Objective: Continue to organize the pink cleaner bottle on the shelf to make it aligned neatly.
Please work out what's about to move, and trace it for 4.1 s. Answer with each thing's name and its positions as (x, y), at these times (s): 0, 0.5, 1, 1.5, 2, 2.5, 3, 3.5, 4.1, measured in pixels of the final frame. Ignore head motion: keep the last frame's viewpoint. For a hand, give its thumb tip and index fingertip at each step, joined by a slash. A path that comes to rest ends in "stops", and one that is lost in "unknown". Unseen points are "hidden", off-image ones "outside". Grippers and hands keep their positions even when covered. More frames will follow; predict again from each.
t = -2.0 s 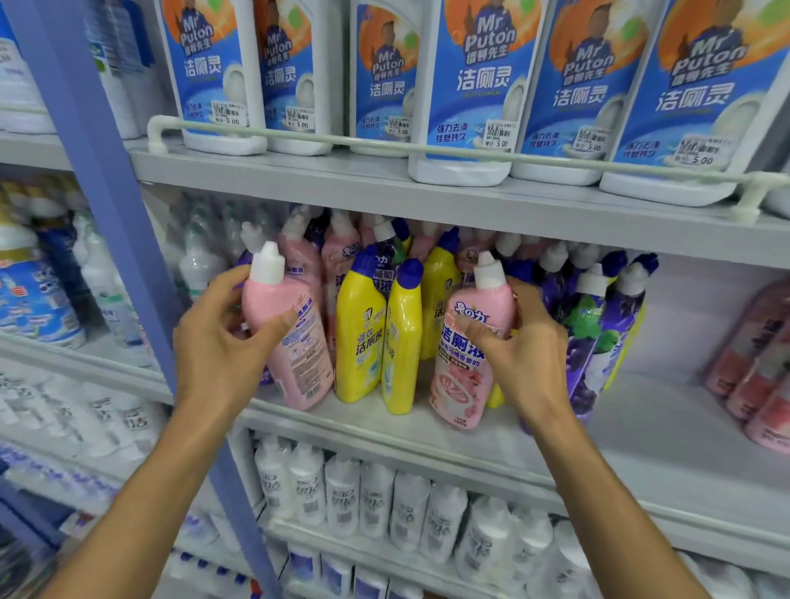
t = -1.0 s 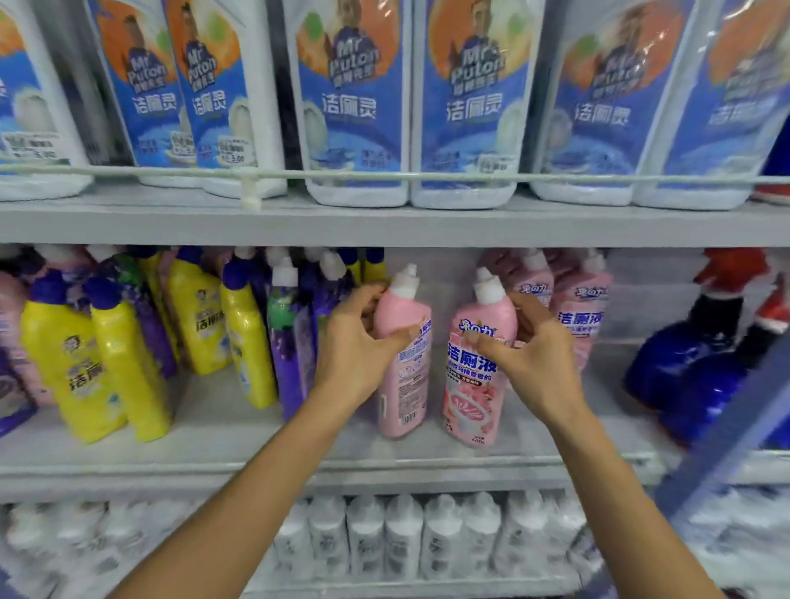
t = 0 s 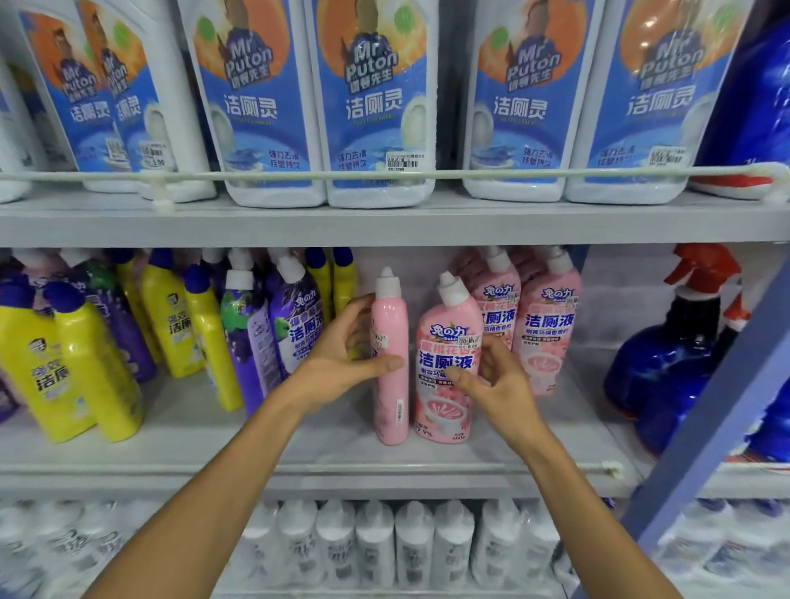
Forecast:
pink cleaner bottle: (390, 362) (390, 359) (424, 355) (492, 339) (492, 333) (479, 345) stops
pink cleaner bottle: (447, 364) (449, 363) (488, 360) (557, 344) (552, 340) (561, 347) stops
left hand: (400, 369)/(383, 308) (397, 400)/(378, 348) (441, 394)/(407, 358) (504, 385)/(470, 349) (496, 377)/(471, 347) (378, 378)/(342, 328) (68, 398)/(26, 354) outside (65, 344)/(64, 327)
right hand: (448, 376)/(461, 346) (454, 388)/(462, 353) (484, 388)/(508, 352) (540, 368)/(578, 345) (542, 365)/(577, 345) (436, 362)/(470, 328) (126, 369)/(165, 311) (21, 265)/(65, 271) (76, 333)/(115, 304)

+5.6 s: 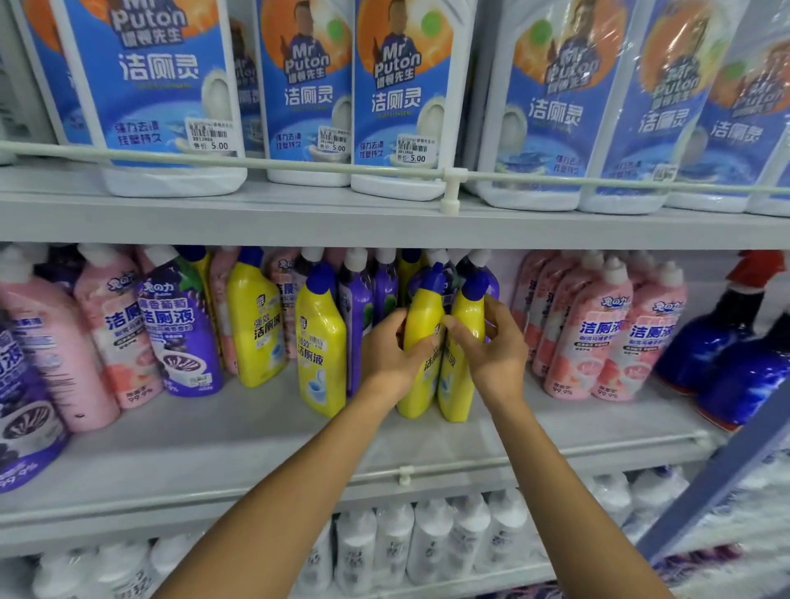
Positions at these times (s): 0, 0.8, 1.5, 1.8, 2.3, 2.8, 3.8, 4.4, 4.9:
pink cleaner bottle: (56, 352) (56, 352) (74, 381) (78, 377) (117, 379) (143, 378) (516, 365) (560, 357) (578, 357)
pink cleaner bottle: (121, 331) (121, 331) (125, 346) (122, 341) (177, 366) (200, 370) (576, 365) (624, 358) (642, 356)
left hand: (439, 337)/(424, 322) (170, 321)/(147, 298) (64, 275)/(63, 276) (56, 274)/(49, 270) (104, 301)/(91, 276) (173, 411)/(141, 363) (534, 414)/(503, 348) (566, 398)/(541, 351) (587, 397)/(560, 358)
right hand: (449, 318)/(471, 296) (269, 330)/(293, 290) (105, 265)/(108, 272) (113, 271)/(127, 279) (151, 296)/(151, 267) (185, 399)/(214, 327) (542, 411)/(570, 343) (604, 396)/(623, 337) (605, 385)/(653, 353)

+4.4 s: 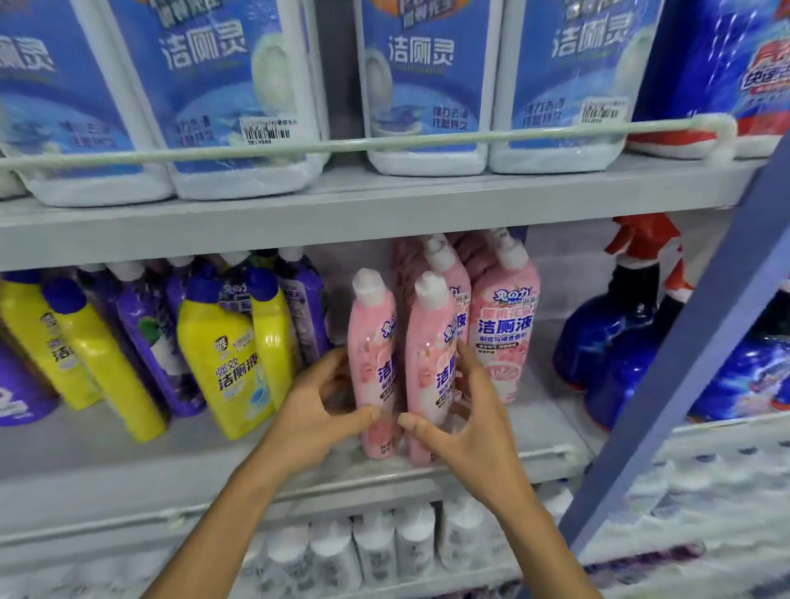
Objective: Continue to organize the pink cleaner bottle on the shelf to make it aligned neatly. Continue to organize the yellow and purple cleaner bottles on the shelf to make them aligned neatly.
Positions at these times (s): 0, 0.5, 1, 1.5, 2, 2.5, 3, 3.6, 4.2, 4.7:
pink cleaner bottle: (374, 367) (390, 366) (425, 358) (448, 352) (449, 352) (454, 354) (421, 359) hidden hidden hidden
pink cleaner bottle: (431, 368) (462, 362) (529, 361) (520, 349) (521, 349) (529, 350) (476, 365) hidden hidden hidden
yellow cleaner bottle with blue cap: (47, 343) (47, 343) (47, 343) (47, 343) (47, 343) (47, 343) (47, 343) (47, 343) (31, 339) outside
left hand: (381, 416)/(367, 358) (404, 414)/(392, 363) (416, 410)/(409, 375) (450, 404)/(428, 371) (447, 404)/(423, 379) (442, 403)/(409, 366) (245, 446)/(211, 390) outside outside outside
right hand: (400, 418)/(456, 337) (417, 401)/(500, 354) (488, 400)/(553, 357) (499, 390)/(543, 359) (501, 389)/(542, 358) (507, 394)/(556, 354) (266, 439)/(305, 374) outside outside/(53, 262) outside

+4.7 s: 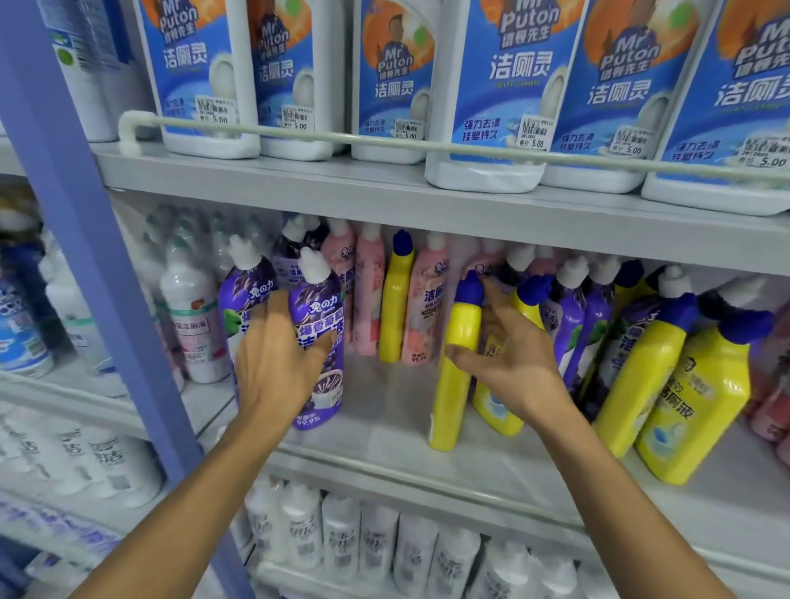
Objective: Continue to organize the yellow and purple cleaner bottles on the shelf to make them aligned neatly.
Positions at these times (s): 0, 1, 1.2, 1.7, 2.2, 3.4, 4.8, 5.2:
purple cleaner bottle with white cap: (316, 346) (274, 328) (273, 319) (273, 319) (273, 319) (273, 319) (273, 319) hidden
yellow cleaner bottle with blue cap: (456, 364) (486, 368) (510, 365) stops
pink cleaner bottle: (339, 272) (339, 272) (339, 272) (339, 272) (338, 297) (378, 298) (561, 340) outside
pink cleaner bottle: (368, 290) (368, 290) (368, 290) (368, 290) (366, 303) (410, 337) (587, 382) outside
left hand: (330, 336)/(292, 304) (316, 309)/(241, 250) (373, 324)/(325, 271) (377, 300)/(347, 283) (356, 235)/(348, 225) (391, 271)/(383, 263) (431, 415)/(425, 365) (752, 507)/(736, 438)
right hand: (452, 350)/(479, 278) (439, 351)/(460, 296) (396, 342)/(415, 290) (375, 300)/(399, 267) (361, 228)/(367, 221) (420, 287)/(429, 273) (508, 428)/(548, 388) outside

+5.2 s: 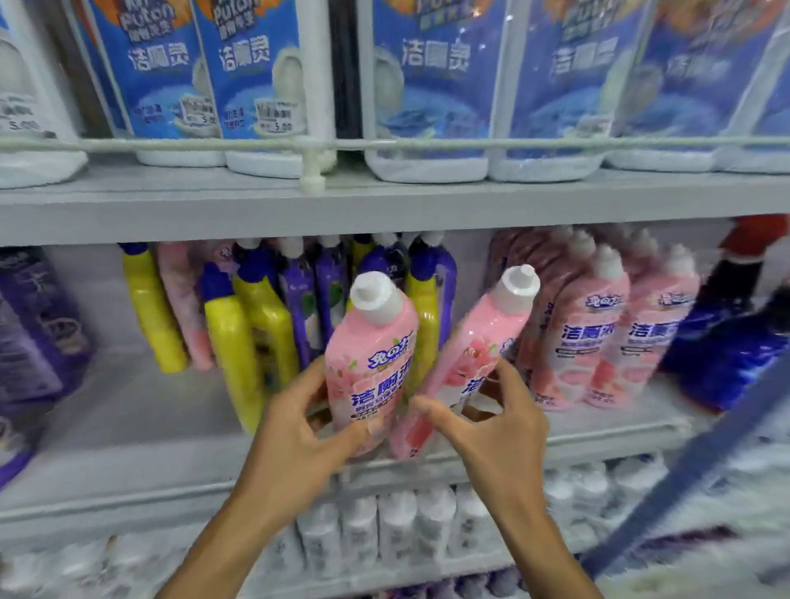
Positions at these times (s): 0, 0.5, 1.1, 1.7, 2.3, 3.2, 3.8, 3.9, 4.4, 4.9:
yellow cleaner bottle with blue cap: (422, 315) (422, 315) (422, 315) (422, 315) (422, 315) (422, 315) (422, 315) (422, 315) (422, 315) (400, 325)
pink cleaner bottle: (370, 368) (481, 345) (407, 359) (399, 360) (401, 358) (377, 358) (357, 362) (356, 364) (350, 370) (373, 372)
pink cleaner bottle: (465, 364) (594, 338) (510, 288) (500, 266) (505, 272) stops
purple cleaner bottle with white cap: (442, 278) (442, 278) (442, 278) (442, 278) (453, 290) (439, 297) (421, 298) (417, 299) (393, 291) (414, 297)
left hand: (393, 424)/(381, 370) (475, 392)/(460, 350) (398, 408)/(392, 366) (394, 412)/(385, 369) (395, 411)/(390, 371) (378, 410)/(366, 367) (359, 415)/(349, 371) (358, 415)/(349, 372) (352, 419)/(343, 376) (377, 420)/(365, 379)
right hand: (422, 401)/(470, 353) (486, 383)/(546, 343) (452, 337)/(503, 315) (452, 302)/(499, 289) (440, 303)/(451, 300) (414, 317)/(431, 309) (400, 329)/(419, 312) (396, 330)/(414, 310) (376, 331)/(389, 311) (394, 333)/(395, 327)

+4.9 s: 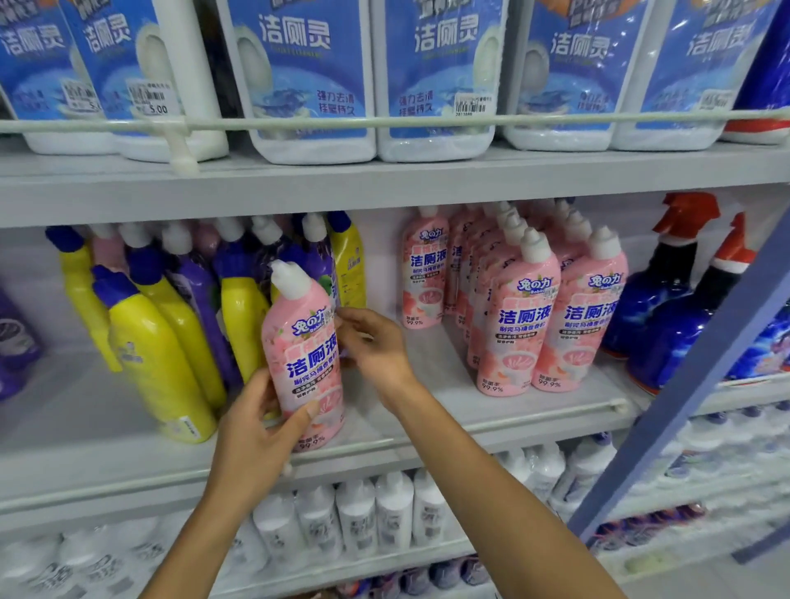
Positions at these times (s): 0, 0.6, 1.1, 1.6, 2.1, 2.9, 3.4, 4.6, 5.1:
yellow cleaner bottle with blue cap: (335, 310) (307, 327) (305, 314) (301, 315) (301, 310) (303, 320) (306, 326) stops
pink cleaner bottle: (304, 361) (387, 339) (413, 325) (422, 284) (420, 279) (433, 273) (463, 253) stops
left hand: (313, 409)/(301, 369) (317, 358)/(290, 336) (327, 341)/(289, 318) (321, 343)/(290, 333) (324, 345)/(292, 333) (320, 351)/(295, 343) (428, 317)/(387, 281) (516, 326)/(486, 283) (509, 240)/(497, 230)
right hand: (336, 323)/(339, 317) (391, 352)/(417, 316) (395, 356)/(446, 314) (409, 320)/(445, 289) (416, 309)/(448, 274) (414, 288)/(459, 259) (478, 316)/(507, 262) (573, 321)/(598, 285) (628, 243)/(620, 237)

